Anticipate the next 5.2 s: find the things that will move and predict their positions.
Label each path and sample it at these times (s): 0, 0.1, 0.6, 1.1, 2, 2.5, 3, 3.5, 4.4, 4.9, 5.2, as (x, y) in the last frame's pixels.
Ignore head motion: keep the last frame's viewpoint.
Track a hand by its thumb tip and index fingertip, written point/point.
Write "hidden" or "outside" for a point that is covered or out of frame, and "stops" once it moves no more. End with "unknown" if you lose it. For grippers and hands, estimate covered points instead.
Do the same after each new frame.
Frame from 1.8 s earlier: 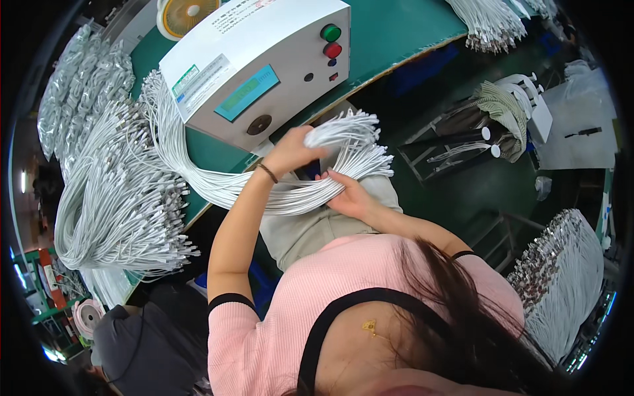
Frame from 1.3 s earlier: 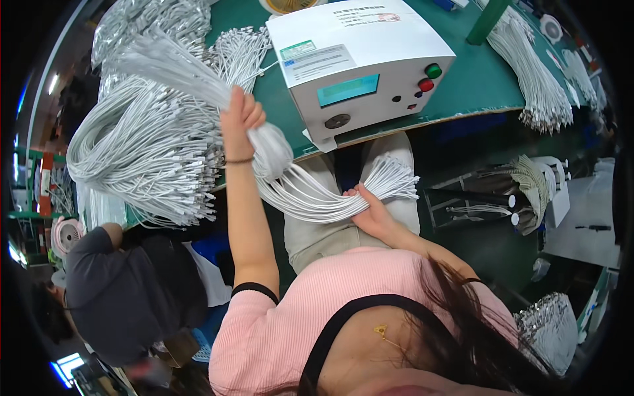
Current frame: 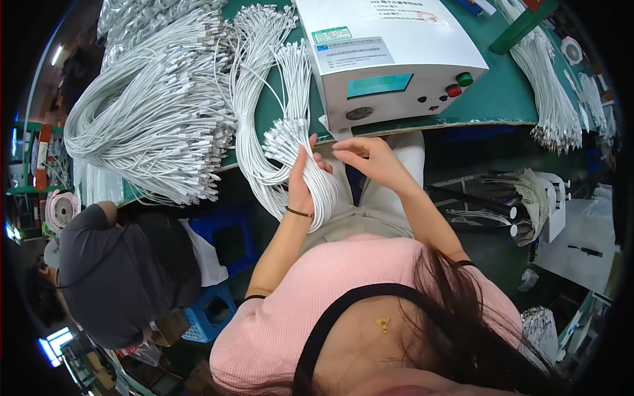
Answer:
bundle of white cables: (319, 193) (322, 190) (322, 187) (331, 183) (331, 184) (336, 184) stops
left hand: (309, 157)/(316, 146) (315, 158)/(320, 145) (313, 140)/(316, 133) (324, 138)/(325, 130) (329, 143)/(325, 135) (339, 145)/(334, 133) (331, 143)/(329, 131) (338, 148)/(334, 136) (336, 143)/(336, 136) (333, 136)/(331, 127) (338, 142)/(333, 129)
right hand: (336, 163)/(330, 149) (339, 153)/(336, 143) (350, 129)/(344, 130) (353, 126)/(346, 129) (352, 129)/(348, 132) (342, 137)/(339, 139) (352, 120)/(345, 124) (346, 129)/(342, 133) (345, 132)/(341, 136) (351, 122)/(349, 126) (348, 126)/(346, 130)

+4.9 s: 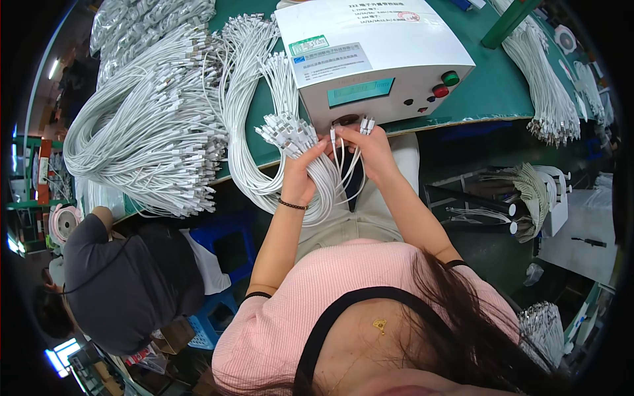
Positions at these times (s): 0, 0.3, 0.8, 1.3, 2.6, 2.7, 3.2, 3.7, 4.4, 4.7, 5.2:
left hand: (322, 144)/(320, 135) (328, 149)/(322, 136) (320, 147)/(317, 137) (330, 156)/(325, 141) (323, 152)/(317, 141) (323, 152)/(317, 140) (322, 147)/(315, 136) (322, 148)/(315, 136) (330, 151)/(326, 141) (323, 148)/(318, 137) (322, 146)/(315, 135)
right hand: (340, 129)/(339, 132) (336, 133)/(335, 137) (340, 137)/(335, 139) (331, 137)/(328, 139) (342, 136)/(339, 136) (342, 136)/(340, 135) (342, 127)/(341, 130) (341, 136)/(339, 135) (333, 145)/(332, 144) (340, 134)/(339, 137) (339, 133)/(341, 139)

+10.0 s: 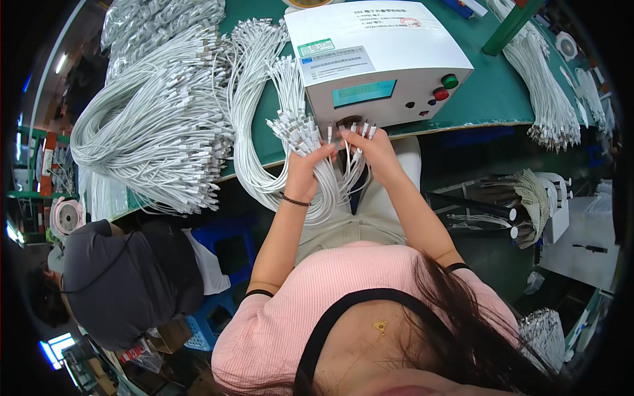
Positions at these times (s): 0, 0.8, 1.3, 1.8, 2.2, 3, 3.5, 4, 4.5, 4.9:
right hand: (345, 132)/(344, 134) (337, 142)/(335, 144) (344, 138)/(340, 141) (336, 144)/(335, 146) (345, 136)/(344, 137) (346, 128)/(346, 130) (343, 136)/(344, 139) (345, 129)/(346, 132) (345, 138)/(341, 140) (346, 131)/(344, 134)

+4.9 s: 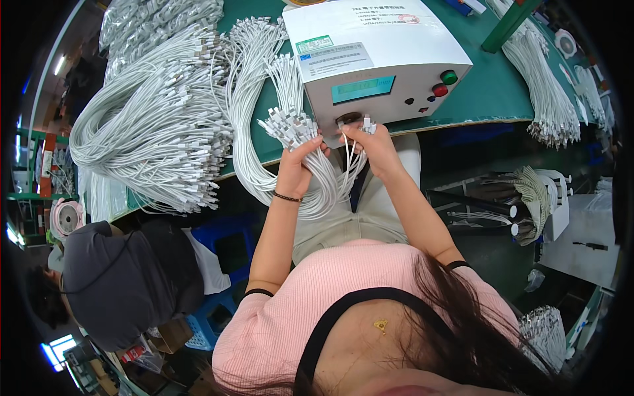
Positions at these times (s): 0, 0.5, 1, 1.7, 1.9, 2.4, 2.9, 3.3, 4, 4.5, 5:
left hand: (316, 140)/(317, 134) (323, 145)/(319, 137) (323, 140)/(318, 131) (322, 141)/(320, 134) (322, 142)/(317, 135) (323, 144)/(317, 138) (324, 139)/(318, 132) (327, 142)/(320, 134) (324, 142)/(319, 134) (326, 158)/(326, 148) (327, 148)/(324, 137)

